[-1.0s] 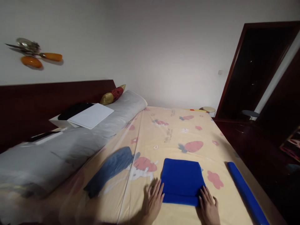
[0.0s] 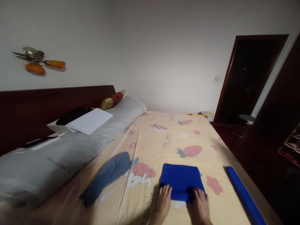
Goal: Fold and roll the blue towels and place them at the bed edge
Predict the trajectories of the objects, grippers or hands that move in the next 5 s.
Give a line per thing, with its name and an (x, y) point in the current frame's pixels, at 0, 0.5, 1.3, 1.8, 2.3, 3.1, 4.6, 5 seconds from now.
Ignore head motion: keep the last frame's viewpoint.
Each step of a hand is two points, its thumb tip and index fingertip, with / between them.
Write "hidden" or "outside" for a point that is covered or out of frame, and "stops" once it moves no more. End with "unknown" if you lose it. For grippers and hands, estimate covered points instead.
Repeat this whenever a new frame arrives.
left hand: (167, 196)/(173, 188) (162, 194)/(167, 184) (166, 195)/(169, 186) (159, 196)/(166, 188) (172, 199)/(177, 192) (169, 198)/(172, 191) (161, 193)/(164, 184) (157, 203)/(165, 191)
right hand: (191, 199)/(190, 190) (198, 199)/(197, 190) (197, 197)/(196, 188) (197, 198)/(196, 192) (188, 203)/(184, 193) (187, 202)/(185, 195) (196, 200)/(194, 193) unknown

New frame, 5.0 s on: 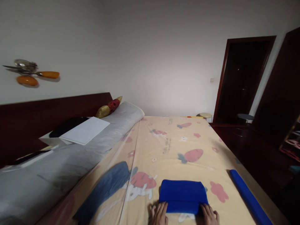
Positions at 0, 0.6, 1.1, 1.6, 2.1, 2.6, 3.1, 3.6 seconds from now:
left hand: (159, 217)/(167, 203) (176, 209)/(179, 197) (169, 206)/(172, 195) (160, 202)/(162, 191) (160, 217)/(166, 200) (165, 205)/(168, 195) (175, 206)/(178, 189) (176, 204)/(178, 189)

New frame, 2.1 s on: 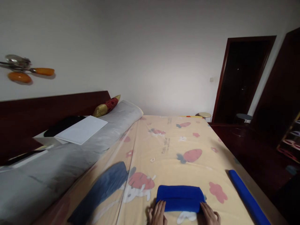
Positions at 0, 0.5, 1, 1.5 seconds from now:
left hand: (159, 219)/(165, 201) (163, 206)/(166, 195) (174, 208)/(177, 190) (174, 205)/(177, 189)

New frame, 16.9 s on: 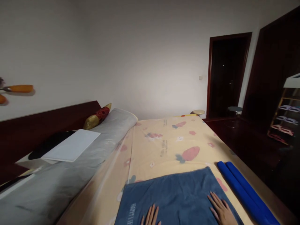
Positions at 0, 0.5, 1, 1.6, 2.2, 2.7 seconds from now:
left hand: (158, 222)/(161, 207) (180, 214)/(181, 199) unknown
right hand: (211, 208)/(208, 196) (186, 204)/(185, 192) (197, 196)/(198, 185) (206, 179)/(207, 172) (199, 179)/(200, 172) (196, 184)/(197, 175)

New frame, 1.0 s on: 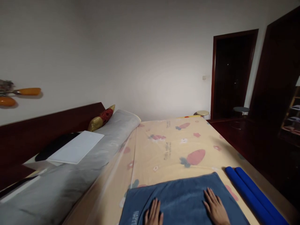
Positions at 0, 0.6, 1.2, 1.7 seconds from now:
right hand: (204, 204)/(205, 192) (214, 185)/(214, 177) (205, 185)/(207, 177) (202, 190)/(203, 181)

